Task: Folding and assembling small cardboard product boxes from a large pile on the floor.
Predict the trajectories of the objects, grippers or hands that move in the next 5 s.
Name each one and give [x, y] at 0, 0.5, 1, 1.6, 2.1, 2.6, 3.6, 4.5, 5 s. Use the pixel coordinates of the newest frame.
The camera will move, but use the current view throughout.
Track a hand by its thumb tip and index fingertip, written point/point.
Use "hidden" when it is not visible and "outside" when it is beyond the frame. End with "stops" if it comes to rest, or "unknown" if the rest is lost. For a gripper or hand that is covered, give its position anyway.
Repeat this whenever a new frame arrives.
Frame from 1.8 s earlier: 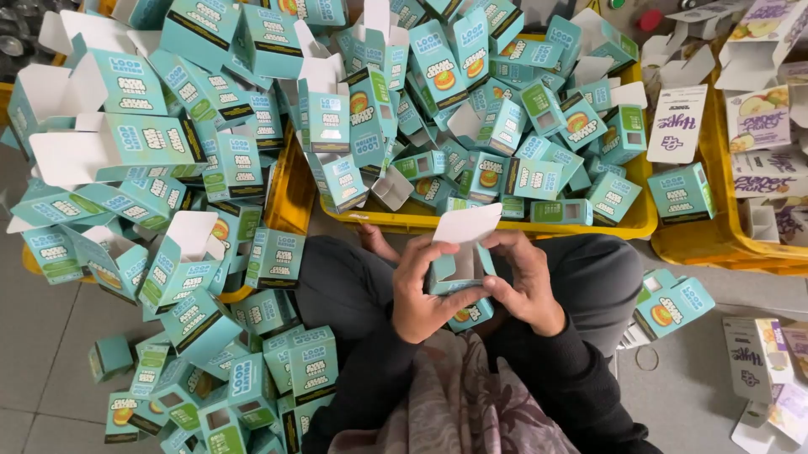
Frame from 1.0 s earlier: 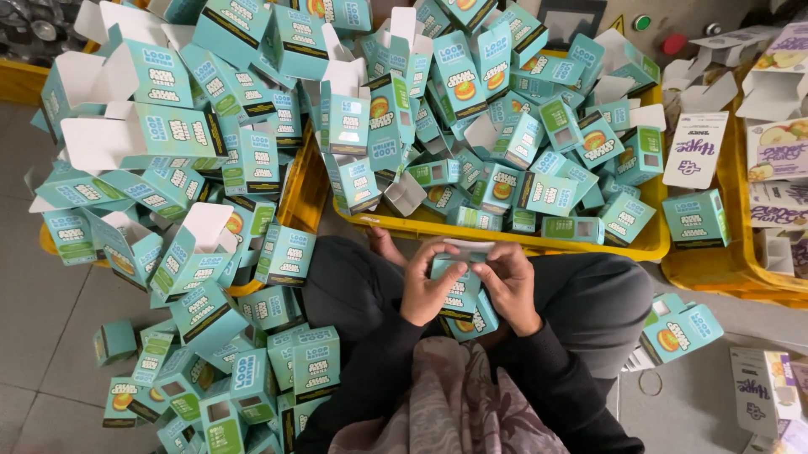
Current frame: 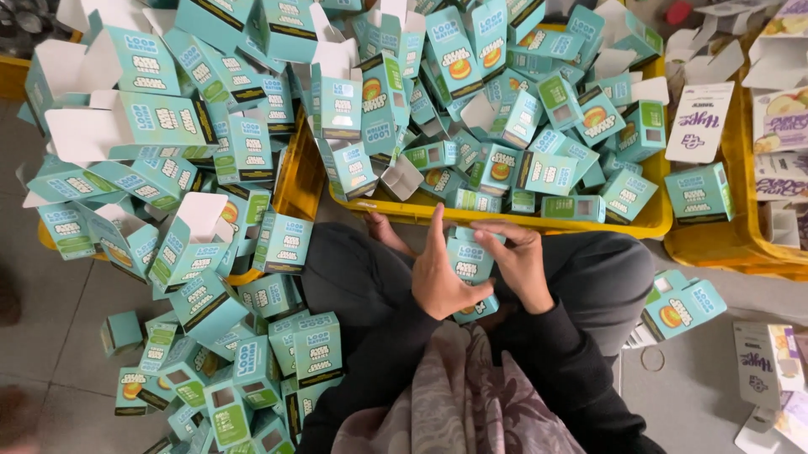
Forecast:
teal cardboard product box: [468, 257] [485, 252] [491, 258] [487, 258] [488, 258] [482, 254] [491, 250] [482, 269] [633, 159]
left hand: [492, 280]/[438, 201] [507, 275]/[448, 197] [509, 286]/[456, 200] [504, 282]/[464, 197] [510, 280]/[474, 225] [506, 274]/[464, 226] [506, 263]/[458, 190] [487, 281]/[456, 217] [470, 266]/[441, 220]
right hand: [473, 236]/[474, 228] [504, 234]/[484, 218] [508, 250]/[494, 229] [490, 258]/[487, 227] [493, 254]/[494, 235] [490, 252]/[501, 223] [522, 226]/[511, 213] [478, 260]/[482, 228] [653, 129]/[677, 118]

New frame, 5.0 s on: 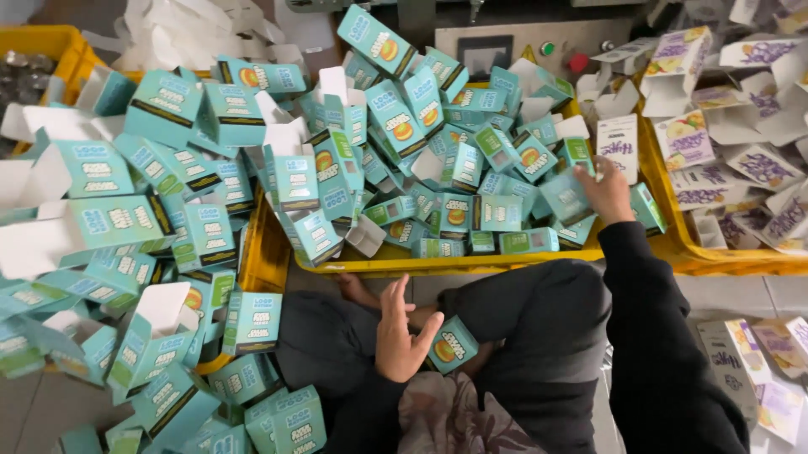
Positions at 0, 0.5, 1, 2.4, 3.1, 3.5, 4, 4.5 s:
teal cardboard product box: [332, 159] [332, 159] [379, 206] [443, 315] [429, 306] [432, 298] [430, 294] [423, 303]
left hand: [440, 318]/[406, 278] [430, 314]/[396, 277] [398, 300]/[351, 264] [433, 321]/[438, 308] [430, 293]/[398, 258] [462, 331]/[404, 252] [461, 316]/[412, 253] [447, 300]/[406, 253]
right hand: [578, 170]/[596, 159] [341, 193]/[375, 170] [399, 194]/[405, 191] [454, 330]/[466, 310] [452, 295]/[441, 294] [445, 278]/[433, 269] [438, 277]/[428, 267] [440, 292]/[429, 257]

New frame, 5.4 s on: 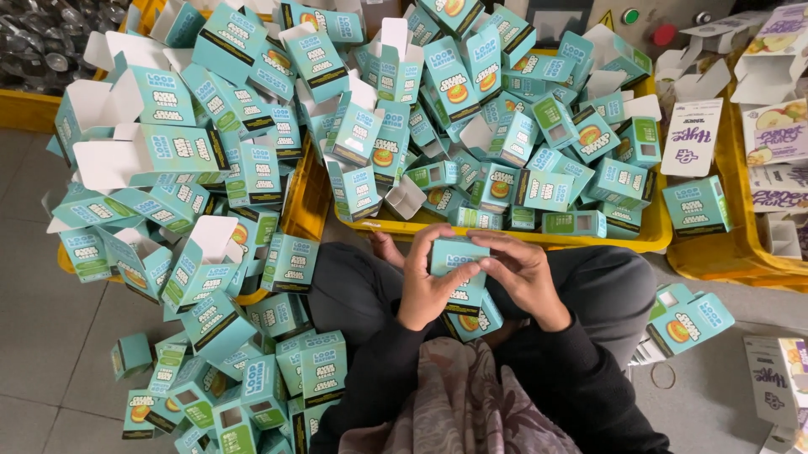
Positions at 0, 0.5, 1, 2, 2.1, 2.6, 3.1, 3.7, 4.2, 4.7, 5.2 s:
teal cardboard product box: [457, 274] [473, 283] [471, 289] [478, 186] stops
teal cardboard product box: [357, 129] [357, 129] [357, 129] [358, 120] [360, 117] [416, 143] [481, 255] [482, 280] [479, 275] [477, 274] [473, 271]
left hand: [480, 265]/[455, 233] [478, 275]/[458, 244] [489, 329]/[456, 246] [372, 140]/[330, 118] [377, 142]/[336, 116] [423, 172]/[388, 144] [483, 280]/[451, 221] [482, 285]/[469, 270] [507, 300]/[463, 231] [499, 306]/[463, 246] [498, 303]/[449, 225]
right hand: [479, 261]/[473, 238] [495, 262]/[493, 248] [472, 341]/[489, 240] [467, 271]/[504, 214] [458, 284]/[488, 231] [466, 278]/[484, 234] [497, 270]/[512, 214] [491, 279]/[508, 279] [495, 261]/[526, 231] [498, 281]/[508, 281] [486, 269]/[478, 245]

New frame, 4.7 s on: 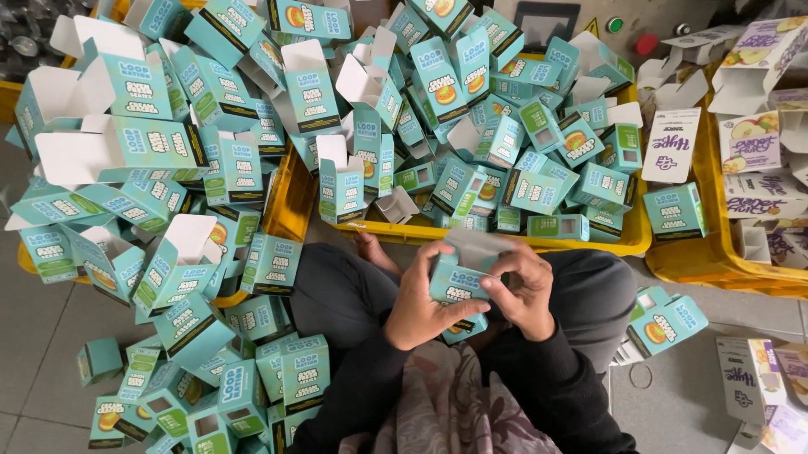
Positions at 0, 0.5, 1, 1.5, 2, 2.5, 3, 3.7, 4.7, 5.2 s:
teal cardboard product box: [463, 276] [459, 273] [459, 262] [459, 265] [469, 282] [483, 296] [524, 144] stops
teal cardboard product box: [341, 187] [341, 187] [341, 187] [341, 187] [341, 187] [341, 187] [343, 179] [448, 260] [457, 277] [465, 282]
left hand: [485, 308]/[449, 247] [484, 305]/[435, 226] [488, 288]/[437, 221] [480, 276]/[443, 218] [475, 276]/[455, 237] [469, 274]/[450, 243] [364, 195]/[305, 174] [455, 296]/[411, 246] [446, 281]/[448, 254] [465, 287]/[414, 223]
right hand: [484, 282]/[494, 282] [472, 270]/[464, 246] [474, 246]/[458, 231] [474, 256]/[453, 228] [471, 267]/[468, 250] [474, 277]/[477, 262] [512, 251]/[524, 226] [468, 303]/[488, 235] [469, 291]/[528, 228] [485, 303]/[487, 275]

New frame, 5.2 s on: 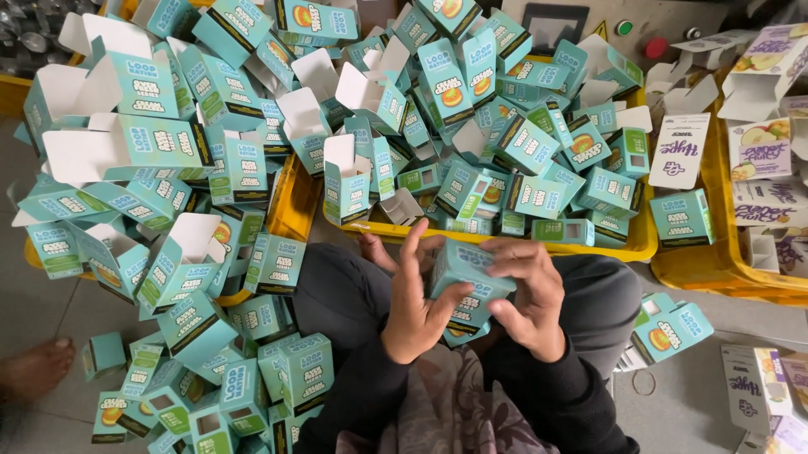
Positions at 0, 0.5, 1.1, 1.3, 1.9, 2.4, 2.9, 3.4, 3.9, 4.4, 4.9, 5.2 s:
teal cardboard product box: [468, 282] [472, 284] [461, 276] [464, 272] [494, 223] [540, 161] stops
teal cardboard product box: [346, 185] [346, 185] [346, 185] [346, 185] [346, 185] [343, 179] [480, 282] [486, 299] [476, 296] [466, 291] [460, 291] [457, 286]
left hand: [468, 288]/[417, 222] [478, 284]/[430, 220] [453, 258]/[449, 223] [450, 250]/[455, 228] [406, 208]/[369, 184] [360, 196]/[316, 174] [480, 323]/[440, 265] [471, 308]/[465, 265] [449, 288]/[458, 259] [463, 289]/[427, 230] [456, 280]/[434, 232] [444, 278]/[434, 234]
right hand: [488, 304]/[490, 275] [483, 269]/[474, 254] [467, 277]/[477, 241] [468, 267]/[484, 241] [519, 202]/[536, 178] [496, 247]/[520, 215] [489, 311]/[495, 252] [481, 308]/[504, 301] [485, 299]/[486, 283] [484, 275]/[478, 260] [473, 266]/[466, 249] [470, 286]/[458, 261]

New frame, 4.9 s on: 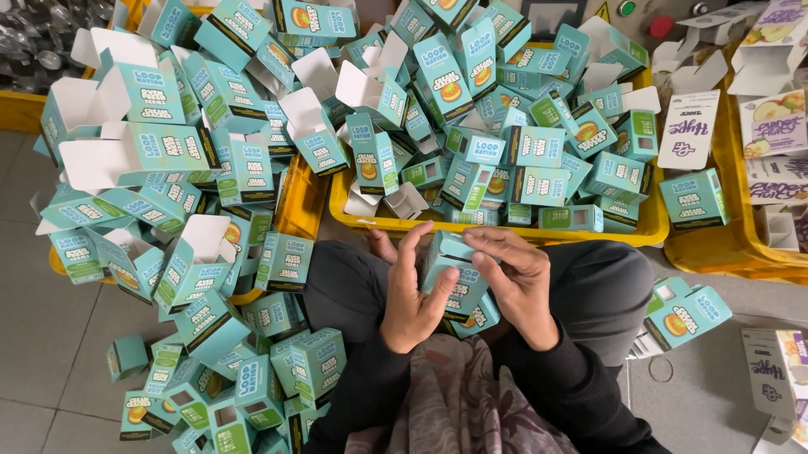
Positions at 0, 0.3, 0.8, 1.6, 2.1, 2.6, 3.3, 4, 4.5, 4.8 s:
teal cardboard product box: [456, 275] [455, 271] [457, 268] [449, 273] [446, 272] [446, 267] [450, 261] [489, 82] stops
teal cardboard product box: [372, 154] [372, 154] [372, 154] [372, 154] [372, 154] [372, 154] [372, 154] [373, 150] [362, 161] [450, 230]
left hand: [455, 268]/[433, 221] [444, 265]/[433, 223] [491, 298]/[445, 224] [468, 274]/[442, 227] [473, 278]/[446, 228] [474, 269]/[441, 234] [472, 260]/[438, 242] [405, 175]/[355, 159] [386, 180]/[345, 166] [447, 267]/[421, 196]
right hand: [473, 254]/[465, 237] [470, 273]/[457, 249] [480, 259]/[468, 242] [496, 263]/[466, 242] [495, 264]/[479, 254] [475, 277]/[475, 241] [472, 263]/[471, 246] [497, 221]/[518, 195] [488, 246]/[505, 211] [481, 271]/[493, 208]

